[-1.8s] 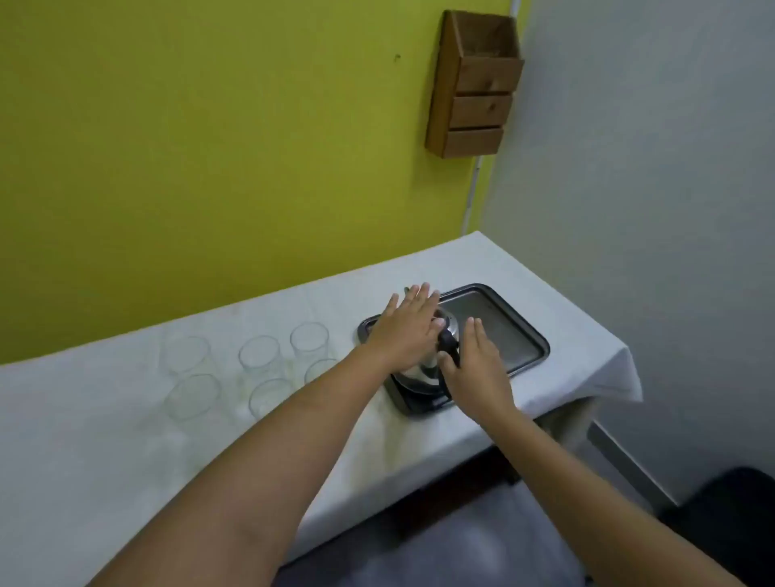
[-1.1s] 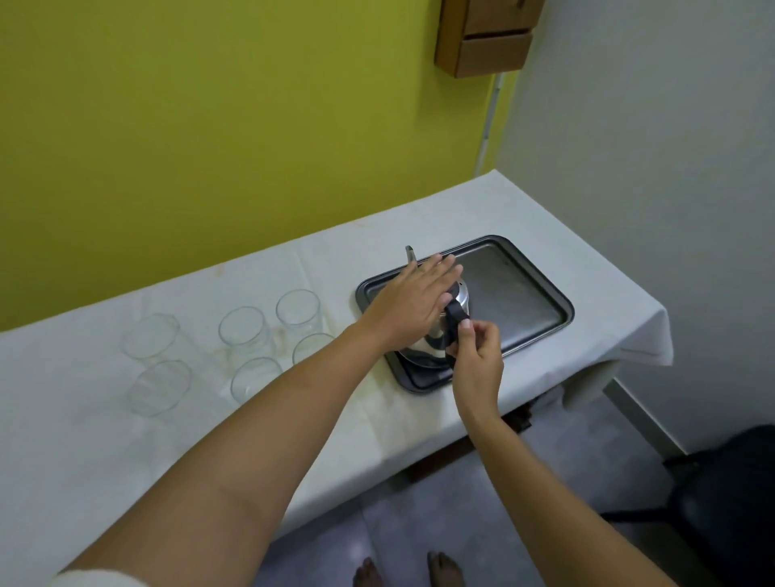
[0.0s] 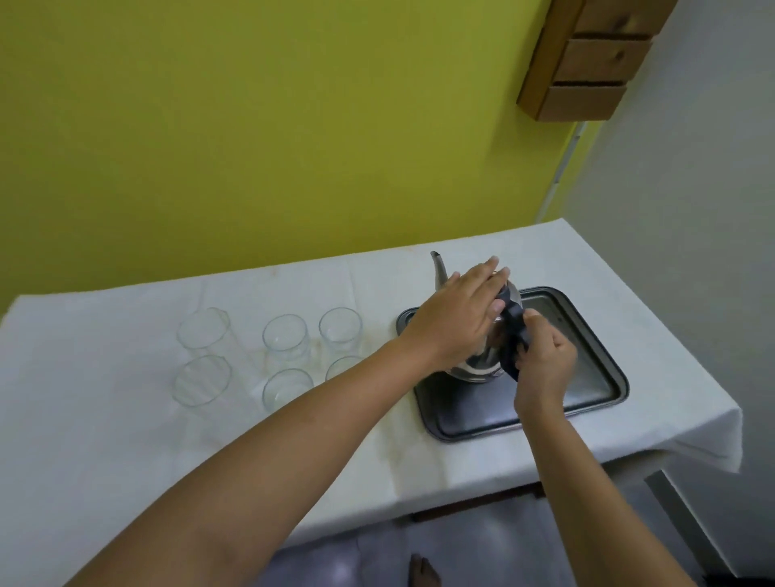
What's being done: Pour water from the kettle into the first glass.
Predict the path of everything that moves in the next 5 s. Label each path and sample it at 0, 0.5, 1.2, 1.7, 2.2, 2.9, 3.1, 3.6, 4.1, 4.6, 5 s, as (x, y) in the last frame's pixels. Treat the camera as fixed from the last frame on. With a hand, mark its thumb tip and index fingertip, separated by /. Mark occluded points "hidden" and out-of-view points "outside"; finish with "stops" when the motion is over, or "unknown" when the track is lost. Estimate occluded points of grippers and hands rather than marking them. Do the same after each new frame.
steel kettle with black handle: (477, 329) (399, 278) (316, 300) (315, 295) (319, 297) (325, 296) (324, 297) (324, 300) (325, 299) (329, 298) (330, 292)
left hand: (496, 300)/(499, 268) (410, 233)/(396, 215) (287, 259)/(278, 240) (272, 263)/(257, 240) (268, 264)/(254, 243) (266, 266)/(254, 244) (265, 269)/(250, 246) (265, 273)/(249, 249) (263, 270)/(248, 245) (269, 269)/(253, 246) (270, 262)/(257, 241)
right hand: (526, 313)/(518, 344) (440, 235)/(461, 259) (325, 231)/(346, 250) (301, 227)/(317, 254) (293, 227)/(318, 255) (289, 228)/(320, 257) (285, 231)/(326, 256) (287, 235)/(320, 258) (288, 232)/(323, 257) (292, 233)/(327, 258) (293, 226)/(331, 251)

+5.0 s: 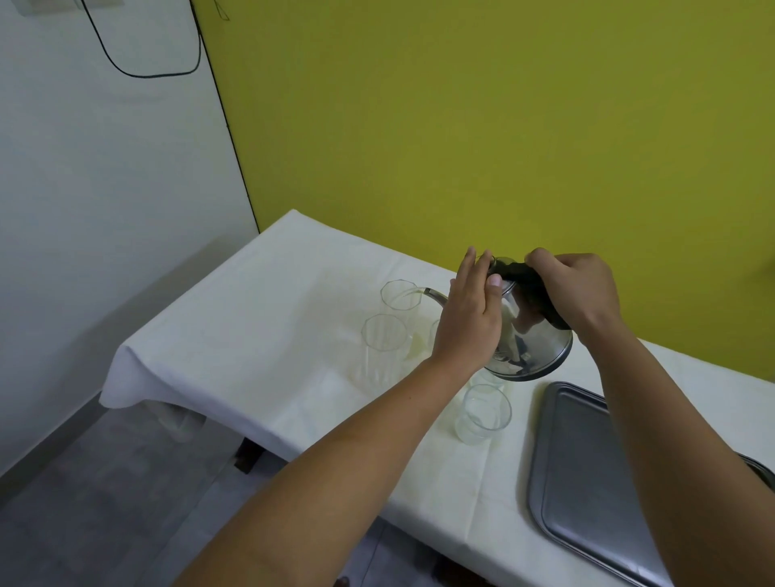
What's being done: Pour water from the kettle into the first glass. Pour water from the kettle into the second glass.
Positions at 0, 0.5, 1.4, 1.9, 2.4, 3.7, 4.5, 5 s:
steel kettle with black handle: (521, 326) (519, 322) (510, 325) (503, 322) (565, 347) (581, 374) stops
left hand: (496, 276)/(490, 253) (489, 275)/(484, 252) (501, 272)/(500, 249) (525, 269)/(520, 248) (552, 289)/(552, 269) (544, 317)/(543, 299) (554, 314)/(553, 297) (589, 320)/(589, 298)
right hand: (533, 257)/(545, 292) (527, 255)/(538, 289) (543, 261)/(565, 293) (563, 273)/(582, 299) (601, 277)/(614, 305) (594, 305)/(610, 340) (602, 307)/(609, 342) (641, 316)/(646, 346)

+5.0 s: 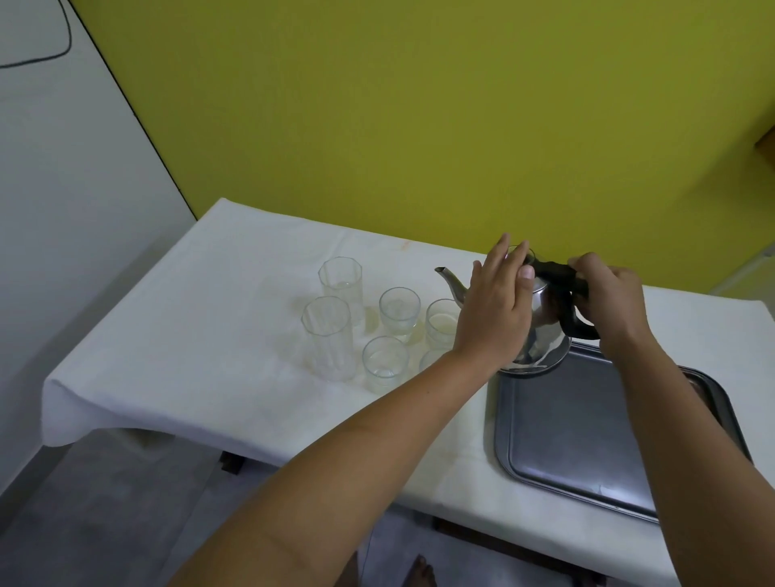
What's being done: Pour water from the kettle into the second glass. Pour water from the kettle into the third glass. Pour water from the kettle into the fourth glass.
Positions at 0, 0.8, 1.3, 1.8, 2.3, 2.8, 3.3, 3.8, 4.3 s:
steel kettle with black handle: (524, 318) (575, 356) (576, 370) (578, 369) (577, 367) (565, 366) (552, 338) (474, 326) (438, 352)
left hand: (523, 269)/(523, 246) (545, 299)/(545, 278) (539, 310)/(540, 288) (537, 308)/(540, 287) (537, 306)/(539, 286) (554, 305)/(557, 281) (561, 278)/(562, 252) (450, 261)/(455, 234) (386, 295)/(392, 268)
right hand: (572, 256)/(580, 286) (598, 281)/(593, 324) (592, 295)/(604, 336) (590, 293)/(615, 329) (588, 290)/(606, 328) (608, 300)/(601, 330) (627, 285)/(647, 317) (509, 249)/(526, 279) (437, 266)/(470, 297)

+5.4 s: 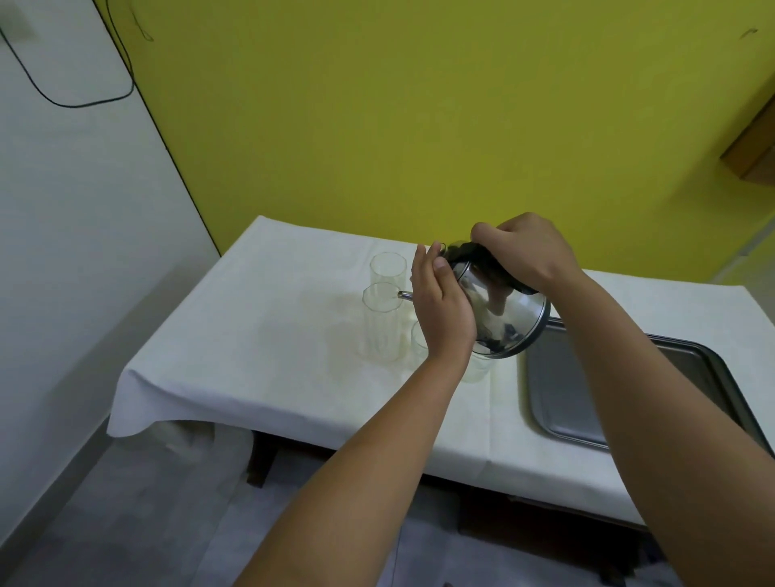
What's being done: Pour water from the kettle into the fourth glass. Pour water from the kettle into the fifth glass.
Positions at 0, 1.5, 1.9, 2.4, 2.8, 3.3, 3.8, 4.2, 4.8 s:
steel kettle with black handle: (493, 303) (489, 277) (489, 279) (491, 274) (491, 271) (485, 270) (495, 292) (496, 295) (495, 279)
left hand: (434, 262)/(439, 244) (427, 252)/(423, 235) (429, 251)/(426, 234) (428, 250)/(424, 233) (429, 246)/(425, 229) (422, 247)/(417, 230) (449, 248)/(446, 231) (474, 237)/(474, 220) (432, 252)/(427, 236)
right hand: (475, 234)/(502, 257) (460, 214)/(497, 225) (461, 216)/(498, 225) (458, 211)/(494, 224) (459, 208)/(497, 219) (450, 207)/(488, 219) (495, 225)/(510, 248) (523, 226)/(537, 248) (466, 212)/(500, 226)

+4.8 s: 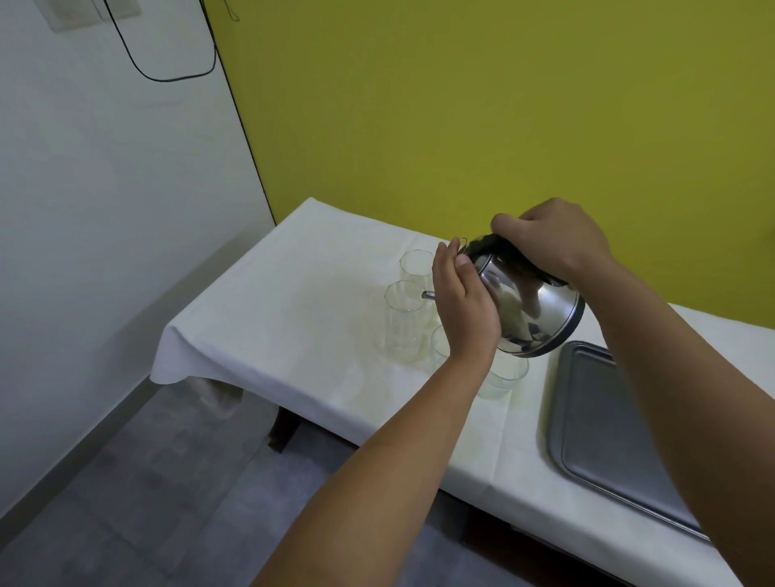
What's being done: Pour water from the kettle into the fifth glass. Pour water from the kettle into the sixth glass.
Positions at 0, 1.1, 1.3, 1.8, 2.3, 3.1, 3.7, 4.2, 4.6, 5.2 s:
steel kettle with black handle: (522, 298) (518, 308) (514, 318) (564, 340) (568, 356) (566, 358) (561, 351) (558, 350) (570, 353) (607, 367)
left hand: (457, 259)/(457, 240) (464, 257)/(471, 238) (475, 255)/(482, 237) (521, 275)/(523, 259) (506, 300)/(505, 283) (510, 310)/(502, 289) (504, 308)/(497, 287) (502, 308)/(497, 288) (515, 305)/(512, 282) (568, 310)/(568, 288)
right hand: (501, 220)/(536, 240) (516, 231)/(554, 252) (537, 243)/(561, 269) (574, 253)/(605, 284) (549, 274)/(587, 297) (544, 279)/(580, 304) (535, 275)/(567, 300) (534, 275)/(566, 300) (556, 276)/(588, 300) (620, 284)/(645, 318)

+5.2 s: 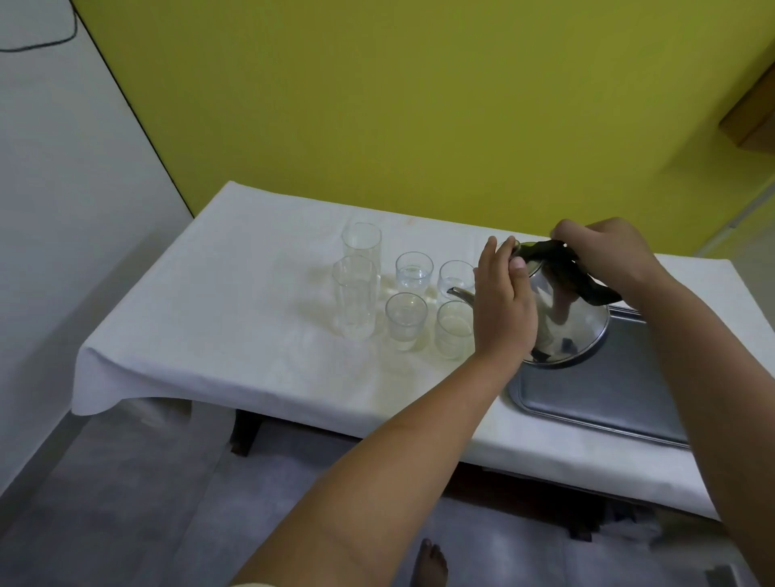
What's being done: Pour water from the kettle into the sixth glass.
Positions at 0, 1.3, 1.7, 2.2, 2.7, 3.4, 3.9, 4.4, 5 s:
steel kettle with black handle: (553, 309) (572, 322) (569, 318) (564, 310) (553, 303) (552, 303) (550, 303) (556, 302) (554, 295)
left hand: (514, 261)/(510, 241) (509, 284)/(507, 264) (507, 289)/(497, 270) (502, 288)/(484, 271) (496, 289)/(475, 271) (495, 289)/(472, 271) (495, 291)/(468, 272) (515, 291)/(474, 270) (516, 286)/(470, 266)
right hand: (556, 229)/(580, 258) (545, 247)/(581, 269) (531, 246)/(570, 267) (516, 240)/(556, 261) (501, 243)/(541, 256) (498, 244)/(541, 255) (496, 246)/(539, 256) (502, 242)/(546, 251) (498, 238)/(544, 247)

